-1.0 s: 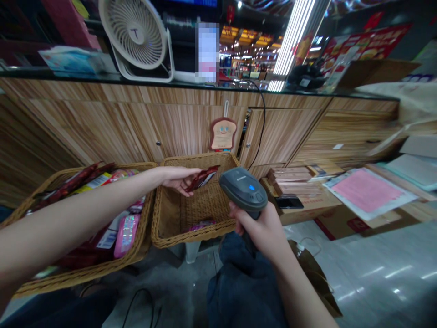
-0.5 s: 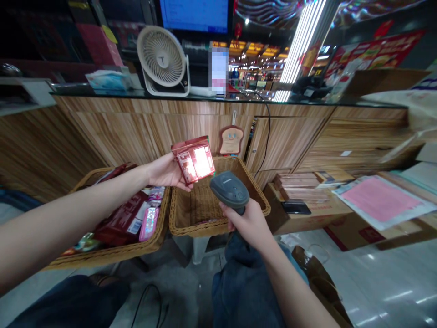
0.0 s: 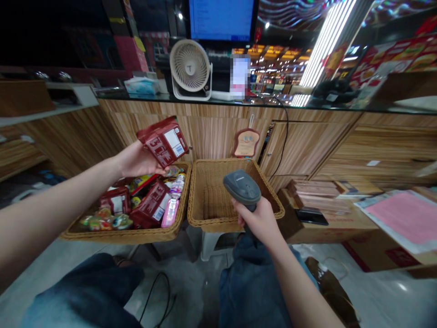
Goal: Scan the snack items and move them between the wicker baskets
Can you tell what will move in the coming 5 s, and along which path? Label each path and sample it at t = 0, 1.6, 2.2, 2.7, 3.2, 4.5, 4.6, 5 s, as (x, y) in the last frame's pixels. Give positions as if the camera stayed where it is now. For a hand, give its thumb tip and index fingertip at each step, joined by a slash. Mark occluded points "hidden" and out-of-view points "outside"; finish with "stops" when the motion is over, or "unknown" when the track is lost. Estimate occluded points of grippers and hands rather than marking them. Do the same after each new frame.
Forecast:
gray barcode scanner: (242, 190) (285, 206) (282, 201) (269, 198) (254, 196) (234, 203) stops
dark red and green snack packet: (164, 142) (134, 173) stops
pink candy pack: hidden (225, 211) (225, 193) (229, 189) (216, 185) (188, 183) (155, 182) (128, 202)
small white candy pack: hidden (232, 214) (232, 193) stops
left hand: (160, 138)/(176, 152) (221, 227)/(222, 218) (216, 202)/(223, 192) (225, 197)/(222, 189) (219, 191)/(211, 184) (192, 192)/(182, 176) (161, 191)/(146, 173) (123, 206)/(123, 190)
right hand: (232, 200)/(238, 211) (268, 216)/(269, 221) (265, 209)/(266, 222) (257, 206)/(259, 216) (242, 207)/(246, 218) (230, 218)/(230, 214) (230, 218)/(231, 215) (230, 217)/(235, 218)

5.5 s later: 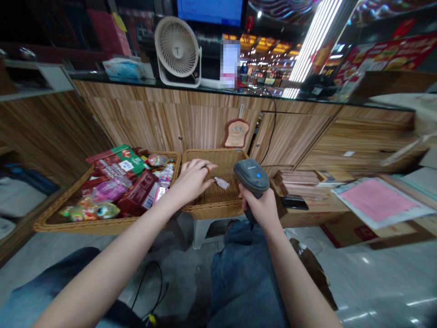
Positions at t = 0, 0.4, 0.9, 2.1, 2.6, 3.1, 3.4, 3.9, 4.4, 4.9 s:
gray barcode scanner: (251, 179) (253, 180) (252, 179) (232, 186) (234, 186) (232, 188) (232, 186) (238, 183) (241, 191) (199, 208)
small white candy pack: (222, 183) (224, 183) (220, 180) (203, 166) (193, 164) (119, 181) (83, 189) (52, 198) (52, 198) (88, 190)
left hand: (213, 180)/(218, 167) (216, 192)/(224, 184) (222, 186)/(220, 182) (195, 165)/(195, 170) (185, 169)/(182, 165) unknown
right hand: (238, 185)/(243, 197) (241, 187)/(246, 199) (241, 188)/(245, 199) (227, 198)/(231, 205) (226, 197)/(230, 204) (222, 198)/(232, 207) (221, 197)/(230, 204) (225, 191)/(232, 203) (227, 201)/(231, 208) (180, 225)/(188, 232)

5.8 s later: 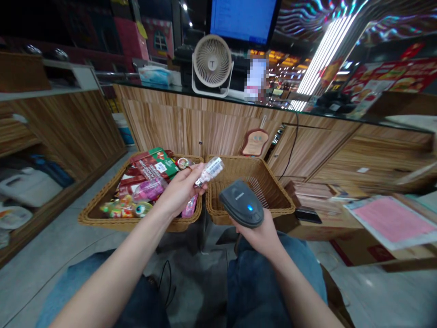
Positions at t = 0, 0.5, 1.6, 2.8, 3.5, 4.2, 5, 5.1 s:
gray barcode scanner: (242, 204) (240, 206) (229, 207) (238, 204) (232, 205) (218, 214) (233, 206) (235, 205)
pink candy pack: (150, 189) (150, 189) (151, 169) (201, 174) hidden hidden hidden hidden
small white candy pack: (210, 170) (207, 174) hidden hidden hidden (230, 195) stops
dark red snack packet: (173, 195) (173, 195) (173, 195) hidden (175, 191) (175, 175) (209, 183) (216, 183)
left hand: (210, 165)/(209, 172) (209, 169)/(207, 178) (161, 183)/(151, 167) (204, 177)/(199, 168) (183, 191)/(168, 195) (167, 171)/(163, 167) (207, 182)/(201, 173) (218, 187)/(212, 177)
right hand: (231, 218)/(235, 223) (234, 218)/(236, 221) (221, 220)/(225, 221) (229, 218)/(233, 220) (224, 220)/(228, 222) (215, 230)/(219, 229) (226, 220)/(230, 221) (227, 219)/(232, 222)

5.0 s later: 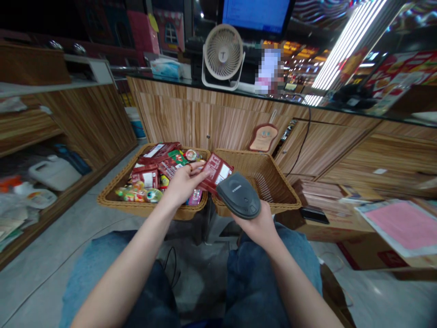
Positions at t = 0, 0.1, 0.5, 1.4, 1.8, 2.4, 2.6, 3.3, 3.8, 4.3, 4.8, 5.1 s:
gray barcode scanner: (238, 197) (240, 196) (241, 198) (235, 198) (235, 198) (222, 206) (224, 206) (249, 197) (231, 199) (228, 199) (229, 194) (230, 195)
dark red and green snack packet: (173, 164) (173, 164) (173, 164) (181, 168) (178, 169) (189, 160) (190, 159) (225, 194) hidden hidden hidden hidden
dark red snack packet: (158, 152) (158, 152) (158, 152) (158, 152) (158, 152) (158, 152) (158, 152) (158, 152) (160, 151) (166, 152) (189, 158) (194, 160)
left hand: (214, 172)/(208, 165) (224, 178)/(218, 169) (206, 179)/(216, 164) (174, 161)/(174, 154) (186, 182)/(174, 150) (187, 177)/(183, 145) (190, 178)/(185, 144) (220, 186)/(230, 168) (167, 154)/(147, 144) (170, 165)/(157, 142) (180, 173)/(188, 146) (186, 174)/(193, 149)
right hand: (231, 210)/(234, 211) (232, 209)/(236, 211) (232, 210)/(235, 209) (229, 211)/(232, 212) (228, 212)/(232, 212) (217, 220)/(221, 219) (221, 218)/(224, 217) (234, 209)/(239, 212) (224, 212)/(228, 213) (221, 212)/(224, 212) (222, 208)/(226, 213) (223, 208)/(227, 214)

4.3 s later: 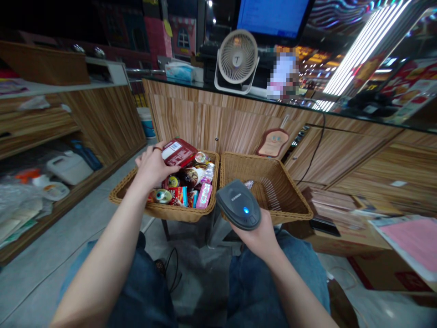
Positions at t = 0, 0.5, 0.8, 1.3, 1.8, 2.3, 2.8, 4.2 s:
gray barcode scanner: (238, 205) (239, 200) (241, 200) (264, 195) (253, 199) (242, 199) (245, 199) (237, 203)
dark red snack packet: (178, 153) (203, 161) (207, 163) (240, 185) (231, 199) hidden hidden hidden
dark red snack packet: (156, 177) (156, 177) (156, 177) (156, 177) (156, 177) (158, 178) (187, 171) (203, 168)
left hand: (179, 165)/(168, 143) (190, 174)/(200, 149) (195, 176)/(205, 152) (231, 195)/(243, 172) (212, 177)/(220, 160) (160, 166)/(160, 171) (170, 155)/(171, 156) (201, 181)/(201, 149)
right hand: (230, 218)/(234, 217) (231, 214)/(236, 219) (232, 213)/(236, 220) (249, 205)/(251, 216) (239, 210)/(242, 216) (230, 212)/(235, 215) (232, 210)/(235, 211) (230, 216)/(230, 213)

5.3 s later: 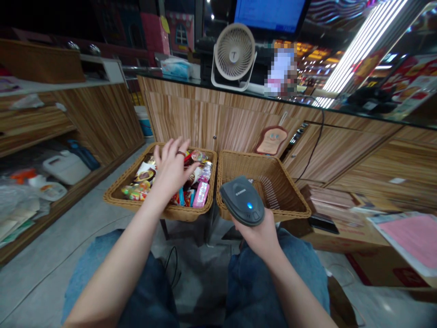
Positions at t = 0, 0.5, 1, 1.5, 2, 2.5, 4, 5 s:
dark red snack packet: (187, 159) (175, 153) (175, 158) (174, 153) (205, 164) (220, 168) hidden hidden
clear colorful candy pack: (136, 191) (136, 191) (136, 191) (136, 191) (136, 191) (136, 191) (166, 160) hidden
left hand: (198, 163)/(191, 140) (182, 162)/(178, 160) (191, 165)/(170, 157) (182, 167)/(174, 144) (201, 181)/(205, 159) (214, 185)/(220, 161) (160, 162)/(155, 154) (205, 178)/(189, 167)
right hand: (233, 214)/(238, 221) (228, 214)/(234, 220) (228, 215)/(234, 220) (228, 215)/(233, 219) (228, 213)/(232, 217) (237, 213)/(241, 220) (225, 214)/(230, 219) (228, 214)/(234, 222)

